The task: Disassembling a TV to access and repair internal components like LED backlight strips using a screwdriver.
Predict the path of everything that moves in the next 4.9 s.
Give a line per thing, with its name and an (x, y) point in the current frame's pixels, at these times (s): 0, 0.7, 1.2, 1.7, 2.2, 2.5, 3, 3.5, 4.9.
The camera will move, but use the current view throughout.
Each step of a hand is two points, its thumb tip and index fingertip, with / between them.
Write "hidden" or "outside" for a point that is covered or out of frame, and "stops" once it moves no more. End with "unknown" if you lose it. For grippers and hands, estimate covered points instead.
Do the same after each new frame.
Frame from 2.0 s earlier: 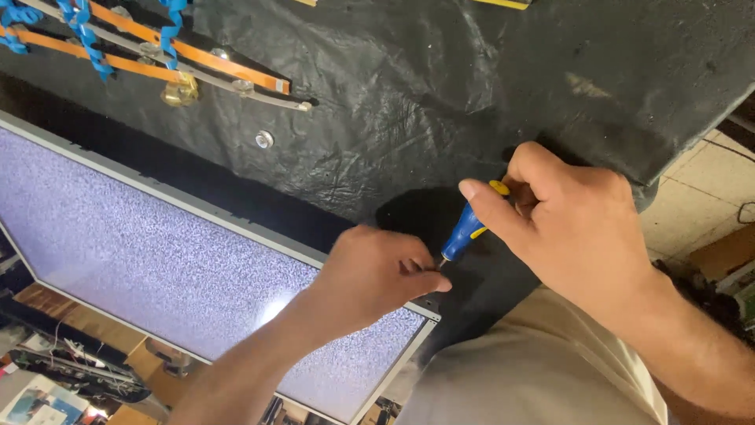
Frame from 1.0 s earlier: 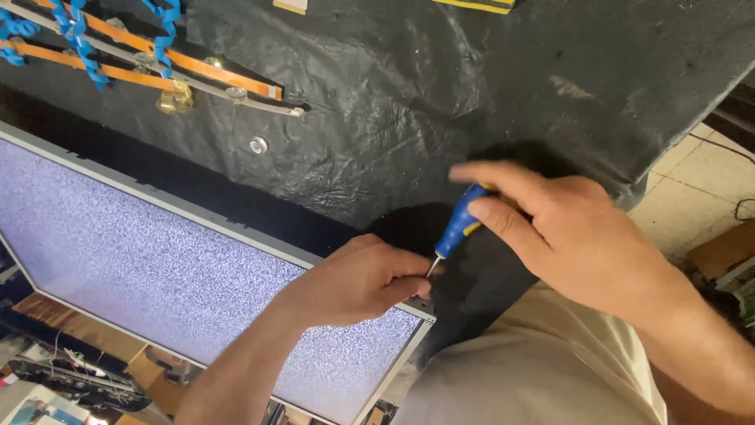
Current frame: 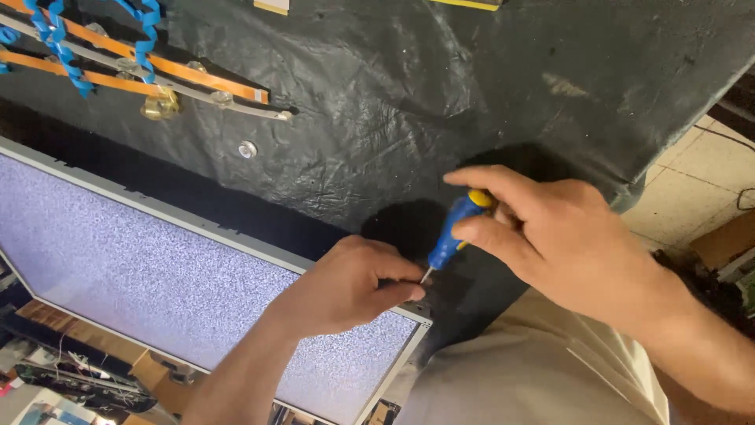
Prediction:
blue and yellow screwdriver: (451, 238) (457, 238) (453, 240) (444, 237) (174, 335) outside outside outside outside
left hand: (420, 292)/(424, 295) (422, 292)/(419, 298) (422, 293)/(428, 292) (425, 291)/(411, 299) (292, 360)/(302, 356) outside outside outside outside
right hand: (463, 226)/(450, 181) (479, 213)/(448, 198) (477, 218)/(453, 205) (452, 220)/(468, 204) (537, 241)/(529, 241) (472, 349)/(452, 291) outside/(358, 392) outside/(372, 424) (237, 410)/(247, 417)

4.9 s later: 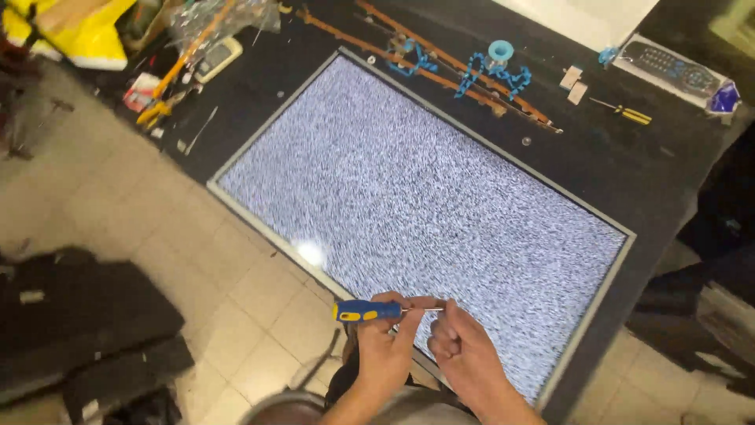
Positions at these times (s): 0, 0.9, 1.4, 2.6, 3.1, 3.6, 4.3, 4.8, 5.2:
blue and yellow screwdriver: (375, 311) (261, 169) (252, 79) (384, 9) (380, 30) (383, 56) (388, 63) (390, 62) (386, 52)
left hand: (417, 308)/(417, 314) (296, 179)/(292, 177) (266, 105)/(266, 110) (375, 19)/(380, 32) (366, 26)/(363, 30) (363, 52)/(359, 53) (363, 61)/(352, 60) (366, 53)/(360, 63) (365, 51)/(349, 49)
right hand: (453, 301)/(448, 324) (340, 200)/(330, 209) (278, 129)/(258, 149) (359, 49)/(360, 57) (351, 67)/(359, 69) (352, 70)/(357, 72) (374, 62)/(379, 71) (372, 66)/(379, 67) (375, 50)/(371, 59)

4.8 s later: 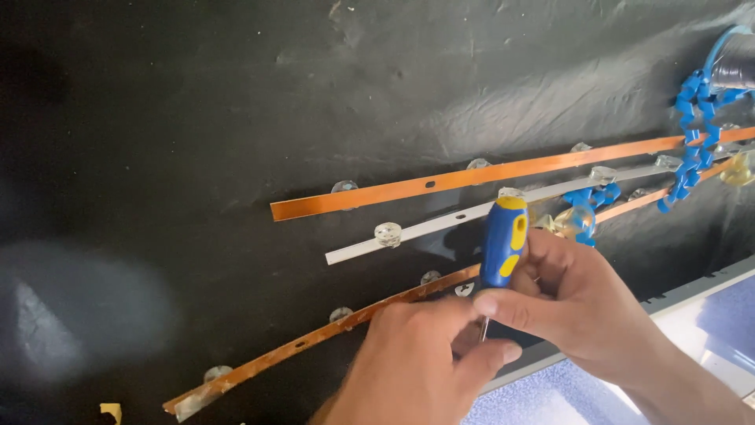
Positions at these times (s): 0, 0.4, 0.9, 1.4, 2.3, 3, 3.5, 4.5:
blue and yellow screwdriver: (500, 254) (499, 260) (499, 258) (518, 268) (500, 260) (499, 258) (501, 255) outside
left hand: (512, 353)/(485, 349) (494, 341)/(467, 377) (493, 346)/(474, 374) (516, 362)/(489, 362) (494, 339)/(457, 366) (493, 349)/(473, 360) (493, 345)/(464, 360) outside
right hand: (480, 301)/(496, 290) (498, 305)/(464, 288) (493, 307)/(486, 305) (487, 329)/(537, 319) (479, 329)/(495, 308) (487, 310)/(493, 305) (498, 296)/(472, 293) outside

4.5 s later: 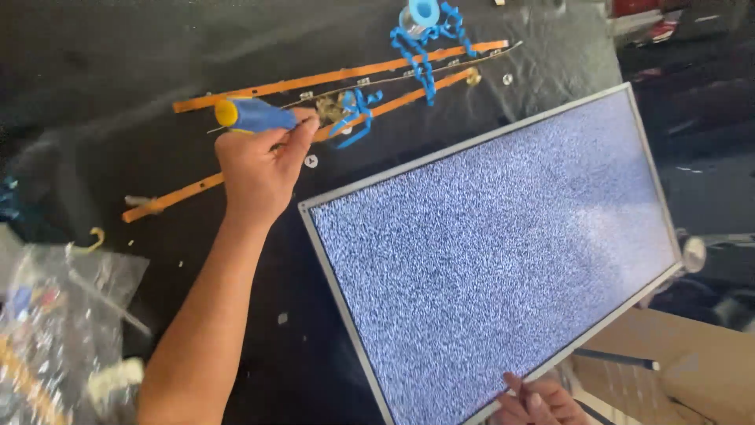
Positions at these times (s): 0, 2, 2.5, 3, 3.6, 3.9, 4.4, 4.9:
blue and yellow screwdriver: (262, 117) hidden hidden hidden (480, 91) (479, 89) (465, 78) (470, 84)

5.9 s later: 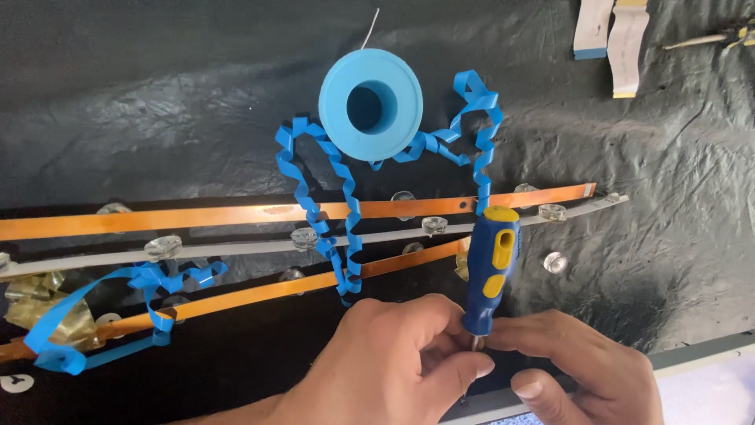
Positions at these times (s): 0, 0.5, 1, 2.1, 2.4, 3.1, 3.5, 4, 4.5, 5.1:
blue and yellow screwdriver: (487, 281) (489, 275) (491, 275) (507, 276) (509, 271) (491, 276) (499, 274) (503, 272) (505, 271) (473, 276)
left hand: (486, 367)/(482, 351) (479, 366)/(473, 383) (475, 378)/(459, 403) (485, 375)/(476, 383) (490, 380)/(481, 390) (477, 369)/(470, 401) (485, 371)/(479, 393) (494, 382)/(473, 392) (487, 371)/(450, 406) (478, 375)/(462, 393)
right hand: (515, 370)/(482, 341) (508, 318)/(465, 269) (493, 329)/(466, 265) (495, 333)/(481, 283) (478, 331)/(491, 280) (494, 312)/(463, 272) (496, 315)/(466, 271) (482, 327)/(484, 277) (496, 317)/(477, 279) (484, 318)/(466, 271)

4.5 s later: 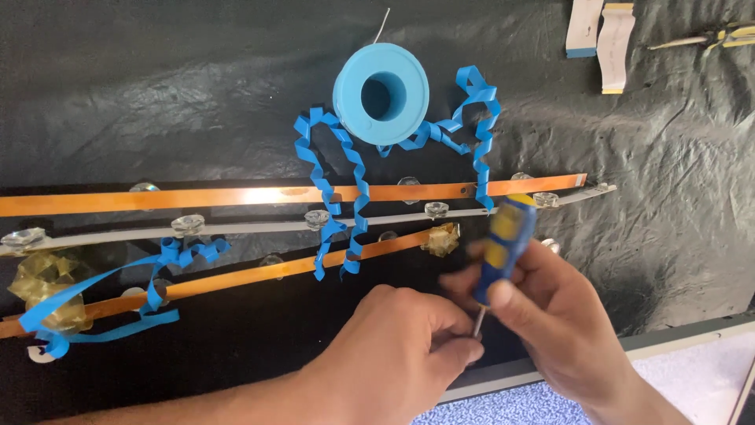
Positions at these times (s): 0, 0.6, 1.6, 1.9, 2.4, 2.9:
blue and yellow screwdriver: (500, 257) (470, 262) (481, 249) (476, 258) (478, 252) (473, 226)
left hand: (483, 349)/(449, 380) (474, 352)/(460, 370) (468, 340)/(475, 367) (468, 346)/(473, 362) outside/(394, 392) outside
right hand: (491, 298)/(474, 266) (481, 301)/(464, 259) (469, 285)/(466, 263) (483, 287)/(439, 272) (455, 289)/(473, 272) (445, 279)/(470, 224)

